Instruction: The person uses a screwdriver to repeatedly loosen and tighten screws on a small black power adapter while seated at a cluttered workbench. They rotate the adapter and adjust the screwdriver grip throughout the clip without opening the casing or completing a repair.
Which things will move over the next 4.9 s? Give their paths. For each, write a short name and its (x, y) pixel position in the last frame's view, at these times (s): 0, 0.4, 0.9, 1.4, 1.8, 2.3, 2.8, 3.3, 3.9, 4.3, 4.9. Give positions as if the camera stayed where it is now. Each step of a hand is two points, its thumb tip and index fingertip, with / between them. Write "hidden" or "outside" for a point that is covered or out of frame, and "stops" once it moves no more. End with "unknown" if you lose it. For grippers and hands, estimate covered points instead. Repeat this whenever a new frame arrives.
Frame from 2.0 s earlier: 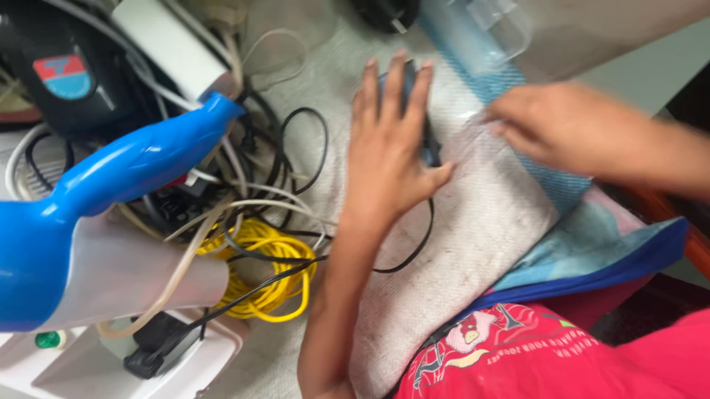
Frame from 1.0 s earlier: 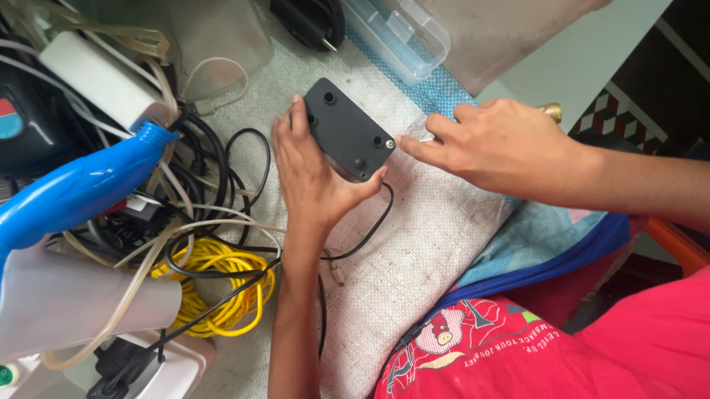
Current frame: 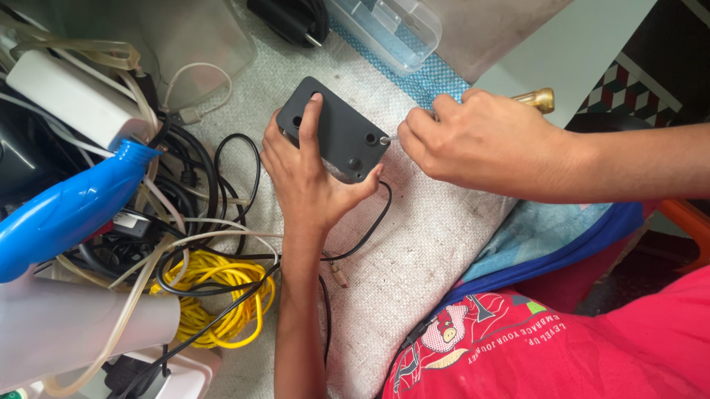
small black and blue power adapter: (335, 130) (333, 129) (326, 129) (324, 126) (323, 122) (326, 126) (326, 124) (324, 125) (325, 127) (317, 134) (329, 182)
screwdriver with amber handle: (488, 113) (487, 116) (461, 115) (484, 97) (508, 82) (439, 105) (385, 124) (387, 130) (390, 137) (444, 157) (421, 162)
left hand: (378, 168)/(315, 95) (379, 166)/(312, 96) (376, 166)/(308, 98) (376, 163)/(306, 101) (377, 160)/(306, 103) (378, 159)/(307, 104) (377, 159)/(309, 101) (369, 157)/(303, 99) (370, 166)/(311, 108) (366, 169)/(293, 115) (364, 203)/(308, 194)
right hand: (444, 139)/(437, 123) (442, 139)/(439, 123) (420, 121)/(429, 117) (427, 123)/(438, 119) (424, 125)/(423, 111) (433, 134)/(419, 116) (402, 126)/(404, 123) (422, 122)/(428, 114) (404, 132)/(415, 139) (392, 131)/(384, 146) (409, 173)/(399, 140)

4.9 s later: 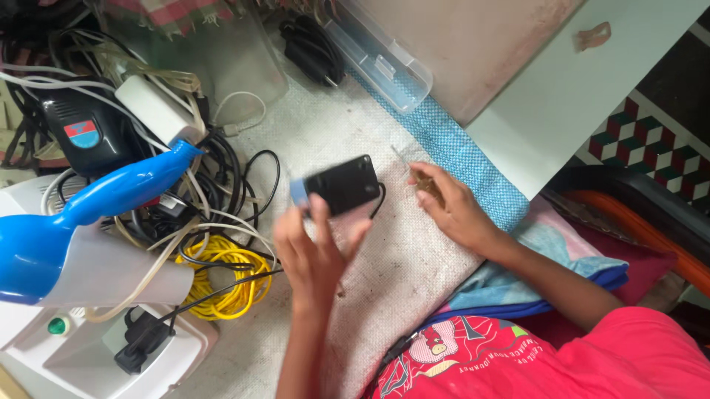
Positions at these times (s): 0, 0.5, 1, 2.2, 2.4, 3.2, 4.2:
small black and blue power adapter: (336, 187) (367, 195) (339, 161) (350, 159) (349, 159) (340, 151) (340, 149)
screwdriver with amber handle: (427, 186) (396, 166) (384, 179) (371, 193) (370, 190) (357, 182) (365, 187)
left hand: (367, 213)/(314, 192) (387, 212)/(339, 194) (342, 152)/(300, 127) (353, 151)/(314, 132) stops
right hand: (415, 195)/(410, 164) (372, 193)/(379, 131) (390, 190)/(361, 151) (381, 201)/(351, 180) (382, 201)/(351, 177) (370, 196)/(349, 169) (356, 180)/(343, 159)

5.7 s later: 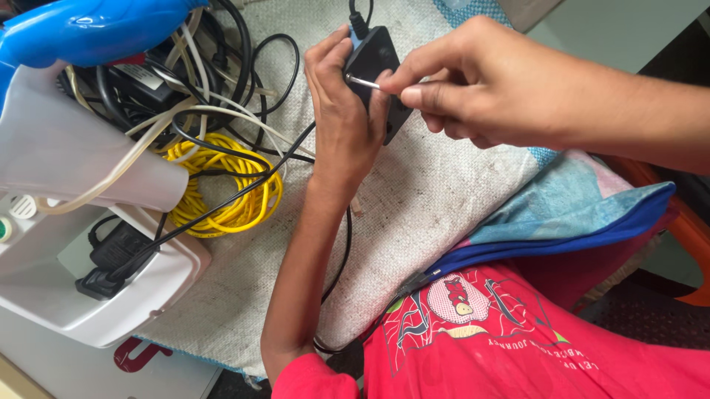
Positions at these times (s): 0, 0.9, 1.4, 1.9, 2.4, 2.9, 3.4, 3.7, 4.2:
small black and blue power adapter: (377, 80) (374, 98) (406, 121) (398, 107) (403, 114) (400, 112) (404, 109) (391, 86) (399, 84)
screwdriver with amber handle: (416, 94) (465, 84) (504, 9) (493, 37) (463, 71) (460, 71) (433, 19) (411, 13) outside
left hand: (391, 75)/(347, 36) (346, 83)/(353, 50) (428, 127)/(391, 40) (404, 96)/(373, 42) (402, 95)/(378, 50) (403, 95)/(379, 50) (397, 89)/(369, 38) (375, 66)/(336, 6) (373, 49)/outside
right hand: (407, 100)/(384, 98) (462, 107)/(454, 83) (477, 40)/(445, 8) (461, 55)/(448, 38) (412, 66)/(424, 53) (404, 60)/(419, 51) (384, 50)/(387, 36) (373, 28)/(380, 13) (364, 20)/(373, 5)

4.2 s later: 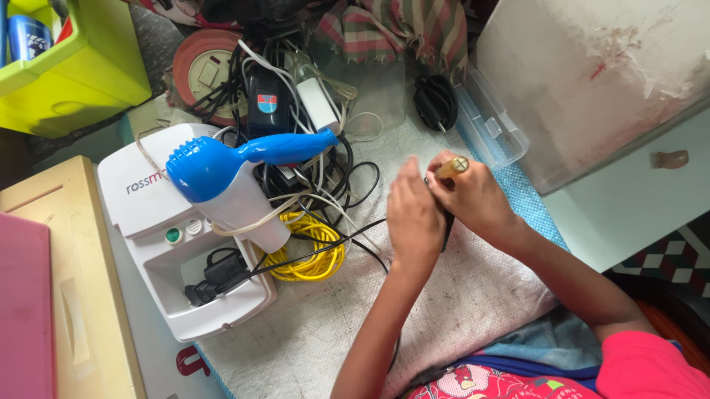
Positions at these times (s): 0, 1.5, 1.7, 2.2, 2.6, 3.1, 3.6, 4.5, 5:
small black and blue power adapter: (442, 216) (445, 209) (438, 199) (417, 171) (426, 175) (431, 174) (431, 173) (430, 178) (433, 180)
screwdriver with amber handle: (447, 170) hidden hidden (455, 171) (471, 185) (478, 200) (473, 192) (474, 194) (478, 190)
left hand: (429, 193)/(411, 164) (423, 189)/(420, 184) (451, 203)/(419, 184) (421, 191)/(428, 154) (432, 193)/(421, 143) (432, 192)/(432, 159) (426, 188)/(434, 164) (426, 193)/(434, 165) (433, 192)/(439, 160)
right hand: (426, 178)/(433, 171) (450, 177)/(447, 175) (458, 192)/(456, 184) (474, 190)/(467, 166) (479, 206)/(463, 177) (481, 212)/(461, 185) (467, 205)/(459, 180) (482, 198)/(469, 181) (469, 187)/(476, 193)

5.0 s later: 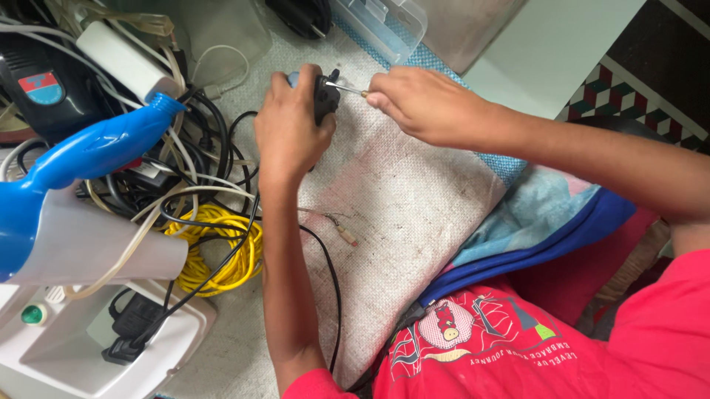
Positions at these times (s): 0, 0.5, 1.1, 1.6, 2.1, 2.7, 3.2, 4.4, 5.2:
small black and blue power adapter: (319, 103) (319, 105) (304, 92) (316, 96) (319, 93) (312, 94) (317, 104) (310, 114) (314, 114)
screwdriver with amber handle: (375, 96) (387, 101) (341, 85) (351, 89) (398, 77) (373, 97) (465, 184) (371, 105) (370, 111)
left hand: (328, 117)/(314, 72) (321, 115)/(311, 78) (311, 108)/(304, 80) (320, 117)/(313, 78) (319, 114)/(315, 76) (326, 111)/(306, 67) (330, 114)/(304, 55) (329, 115)/(302, 67) (331, 117)/(306, 73)
right hand: (361, 99)/(374, 99) (361, 92)/(354, 86) (326, 87)/(344, 93) (346, 94)/(352, 90) (365, 86)/(353, 67) (346, 95)/(344, 88) (447, 190)/(444, 161) (369, 115)/(345, 88) (373, 115)/(350, 97)

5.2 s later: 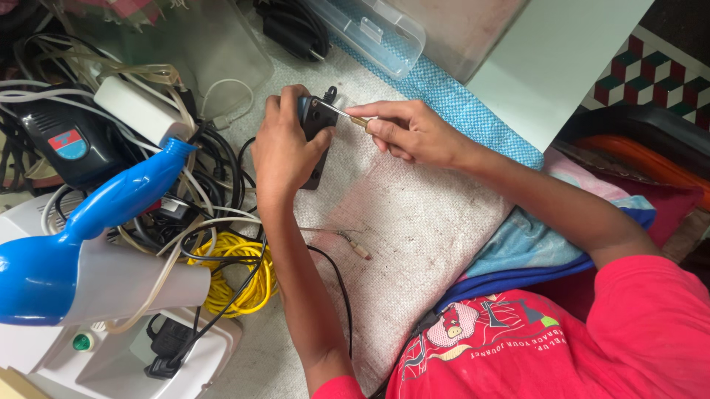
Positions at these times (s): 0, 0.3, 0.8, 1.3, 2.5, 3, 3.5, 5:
screwdriver with amber handle: (368, 124) (368, 124) (367, 127) (368, 126) (369, 120) (371, 123) (358, 118) (358, 112)
left hand: (332, 134)/(304, 95) (333, 135)/(303, 96) (333, 135)/(303, 96) (332, 136)/(305, 95) (331, 137)/(318, 98) (327, 136)/(315, 96) (323, 133)/(306, 94) (325, 136)/(307, 98)
right hand: (371, 128)/(348, 113) (371, 128)/(348, 111) (371, 132)/(348, 114) (369, 129)/(345, 112) (382, 133)/(355, 111) (381, 138)/(352, 112) (358, 127)/(342, 112) (335, 110)/(361, 124)

